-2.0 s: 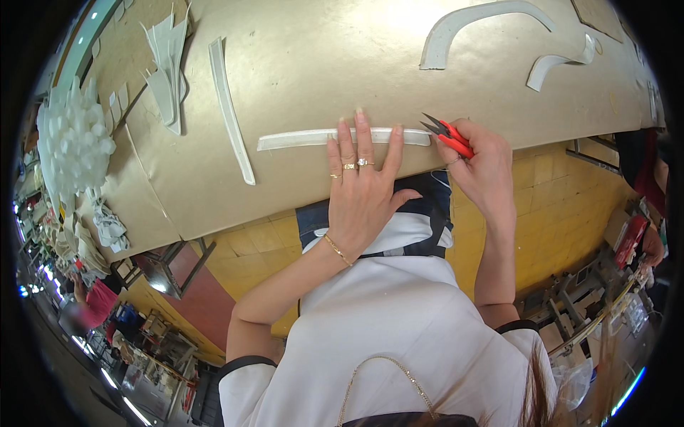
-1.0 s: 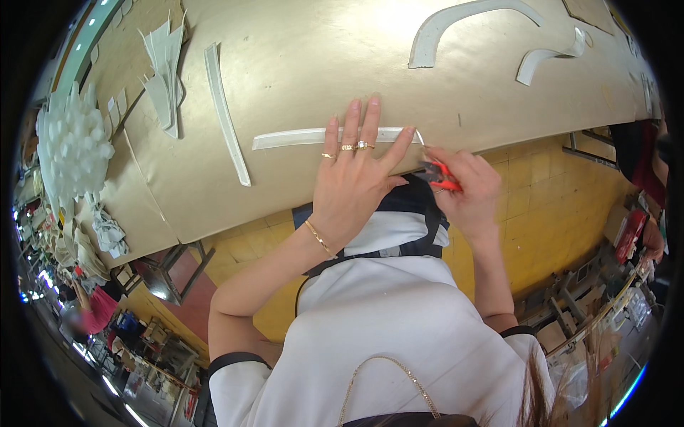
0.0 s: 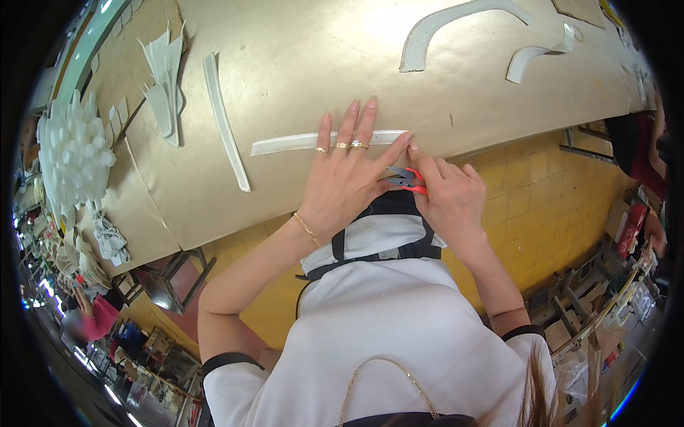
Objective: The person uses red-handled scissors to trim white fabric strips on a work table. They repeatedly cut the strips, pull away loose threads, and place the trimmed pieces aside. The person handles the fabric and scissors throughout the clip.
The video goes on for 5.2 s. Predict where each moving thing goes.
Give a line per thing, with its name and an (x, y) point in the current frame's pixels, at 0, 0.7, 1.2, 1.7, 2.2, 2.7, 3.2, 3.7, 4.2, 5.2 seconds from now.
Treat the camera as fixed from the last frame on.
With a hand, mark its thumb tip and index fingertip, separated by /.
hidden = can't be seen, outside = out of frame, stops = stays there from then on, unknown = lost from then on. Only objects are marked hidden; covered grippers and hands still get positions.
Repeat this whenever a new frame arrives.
red-handled thread snips: (410, 180) (453, 183) (512, 191) (474, 187) (427, 252) (391, 232) (402, 218) (406, 217) (406, 228) (418, 254)
straight white fabric strip: (332, 139) (392, 147) (445, 157) (380, 156) (354, 154) (341, 130) (339, 107) (338, 99) (343, 102) (378, 175)
long thin white tape: (416, 146) (422, 153) (480, 169) (437, 178) (417, 198) (384, 177) (394, 169) (397, 169) (405, 177) (419, 201)
left hand: (389, 185)/(411, 135) (399, 149)/(396, 127) (447, 159)/(437, 158) (377, 115)/(372, 116) (347, 100)/(347, 103) (341, 74)/(337, 68) (336, 55)/(343, 49) (339, 48)/(344, 40) (339, 50)/(347, 45) (390, 148)/(383, 146)
right hand: (417, 183)/(412, 146) (433, 175)/(441, 163) (498, 194)/(492, 191) (455, 193)/(451, 189) (422, 247)/(416, 245) (398, 220)/(394, 222) (407, 209)/(403, 213) (416, 209)/(405, 211) (419, 221)/(407, 223) (422, 246)/(419, 243)

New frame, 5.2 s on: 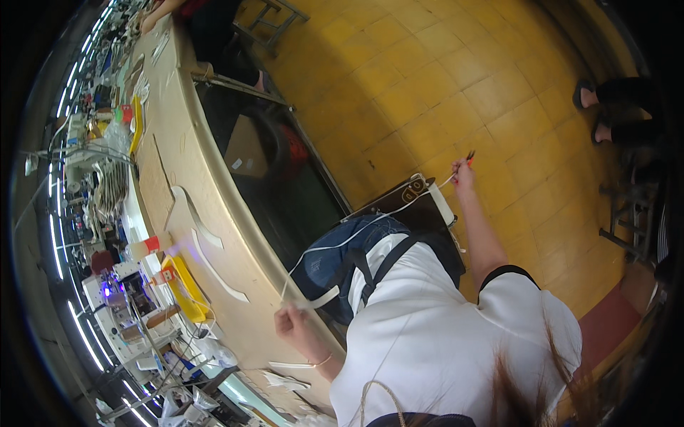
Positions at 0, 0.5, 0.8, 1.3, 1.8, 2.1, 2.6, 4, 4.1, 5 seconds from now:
red-handled thread snips: (469, 160) (560, 72) (499, 66) (367, 78) (263, 112) (257, 287) (312, 234) (356, 149) (355, 129) (348, 116)
straight white fabric strip: (318, 301) (357, 252) (351, 236) (160, 266) (280, 317) (263, 346) (277, 321) (285, 320) (285, 320) (289, 325)
long thin white tape: (369, 225) (470, 169) (316, 85) (182, 29) (271, 308) (260, 354) (277, 311) (328, 230) (329, 223) (319, 227)
left hand: (290, 306)/(293, 307) (352, 253)/(345, 252) (305, 255)/(299, 248) (138, 297)/(143, 284) (265, 345)/(272, 341) (248, 368)/(254, 365) (254, 349)/(258, 346) (302, 294)/(296, 297) (303, 293)/(296, 297) (299, 310)/(291, 306)
right hand: (460, 158)/(455, 165) (541, 50)/(536, 60) unknown

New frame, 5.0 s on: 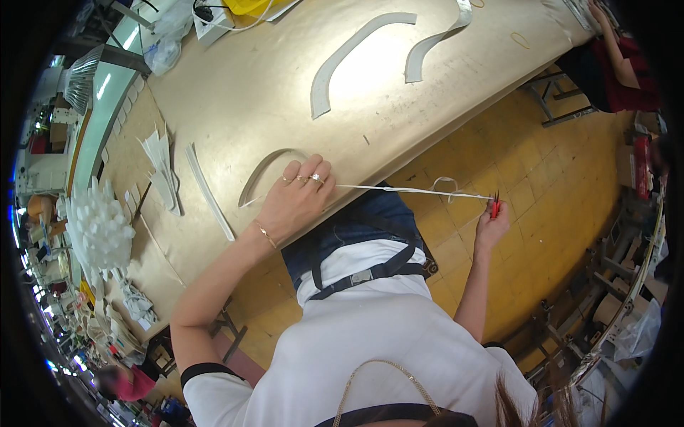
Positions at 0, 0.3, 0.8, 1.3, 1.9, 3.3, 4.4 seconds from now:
red-handled thread snips: (495, 207) (522, 255) (507, 241) (322, 133) (390, 118) (269, 101) (283, 131)
straight white fabric strip: (271, 157) (267, 126) (269, 112) (272, 153) (263, 157) (305, 155) (302, 158)
long thin white tape: (413, 190) (384, 210) (376, 202) (288, 157) (351, 114) (254, 128) (265, 138)
left hand: (320, 187)/(322, 175) (256, 163)/(253, 160) (279, 133)/(272, 123) (269, 216)/(254, 213) (248, 211)/(232, 196) (251, 156)/(242, 141) (255, 164)/(251, 146)
right hand: (490, 202)/(493, 206) (519, 246)/(514, 249) (499, 239)/(503, 239) (305, 160)/(306, 122) (368, 131)/(382, 109) (260, 118)/(276, 101) (277, 137)/(289, 142)

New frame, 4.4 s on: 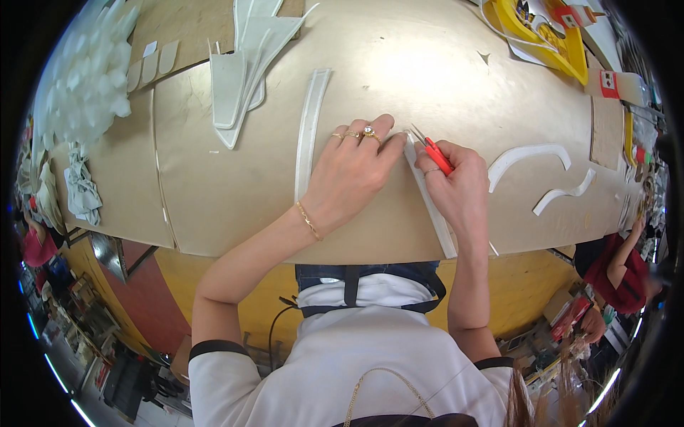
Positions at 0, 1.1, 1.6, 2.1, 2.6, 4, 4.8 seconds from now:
red-handled thread snips: (434, 153) (453, 178) (456, 179) (457, 178) (459, 174) (449, 178) (442, 204)
straight white fabric strip: (429, 194) (430, 197) (428, 194) (428, 192) (425, 193) (423, 194) (413, 203)
long thin white tape: (414, 143) (422, 156) (426, 162) (423, 163) (429, 175) (422, 173) (413, 187)
left hand: (382, 159)/(394, 137) (375, 161)/(404, 134) (379, 180)/(410, 150) (386, 183)/(406, 153) (408, 172)/(420, 156) (405, 173)/(419, 152) (381, 196)/(399, 164)
right hand: (426, 155)/(427, 166) (438, 176)/(439, 188) (437, 176)/(431, 185) (437, 181)/(429, 194) (442, 177)/(429, 188) (432, 181)/(425, 195) (429, 201)/(427, 213)

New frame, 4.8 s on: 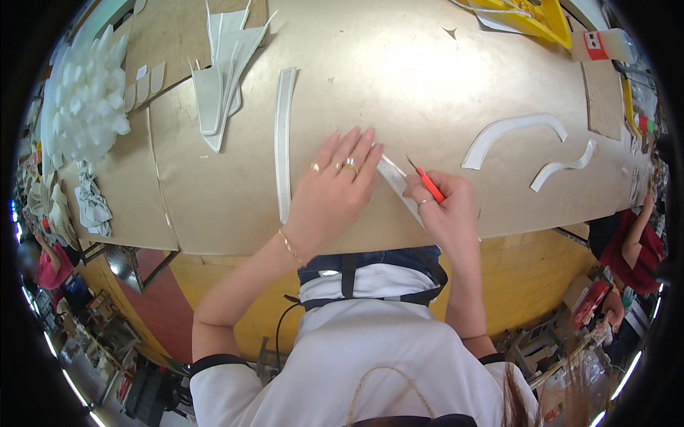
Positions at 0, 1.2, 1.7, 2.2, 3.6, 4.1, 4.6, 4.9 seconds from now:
red-handled thread snips: (427, 183) (406, 236) (406, 199) (406, 200) (426, 223) (415, 231) (472, 249) (480, 219)
straight white fabric strip: (399, 185) (389, 204) (392, 204) (392, 205) (393, 209) (380, 221) (402, 207) (400, 191)
long thin white tape: (395, 168) (381, 216) (383, 216) (382, 216) (398, 211) (379, 217) (408, 205) (408, 186)
left hand: (365, 180)/(378, 146) (365, 194)/(364, 186) (368, 194)/(366, 186) (369, 194)/(367, 186) (373, 206)/(363, 181) (363, 243)/(359, 212) (384, 242)/(374, 189) (375, 228)/(363, 165)
right hand: (413, 181)/(413, 194) (386, 250)/(396, 208) (388, 203)/(399, 195) (388, 204)/(400, 195) (384, 230)/(404, 204) (392, 237)/(407, 223) (440, 245)/(457, 239) (452, 221)/(466, 228)

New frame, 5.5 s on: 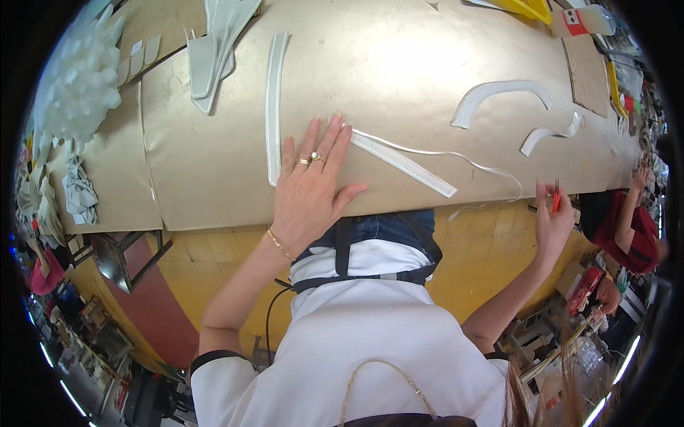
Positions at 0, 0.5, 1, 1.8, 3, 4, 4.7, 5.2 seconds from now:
red-handled thread snips: (556, 199) (396, 140) (396, 133) (444, 168) (409, 171) (460, 195) stops
straight white fabric strip: (398, 161) (381, 147) (383, 151) (384, 153) (362, 146) (377, 153) stops
long thin white tape: (468, 161) (483, 191) (361, 131) (391, 150) (378, 148) (406, 163) (414, 174) (417, 174)
left hand: (363, 186)/(347, 127) (365, 181)/(346, 132) (364, 179)/(350, 133) (358, 172)/(351, 127) (344, 171)/(362, 137) (367, 185)/(370, 138) (346, 183)/(388, 155) (385, 208)/(393, 161)
right hand: (536, 185)/(539, 192) (389, 147)/(400, 131) (375, 133)/(399, 148) (422, 167)/(430, 182) (399, 174)/(405, 173) (439, 186)/(445, 202) (441, 195)/(451, 209) (439, 193)/(448, 207)

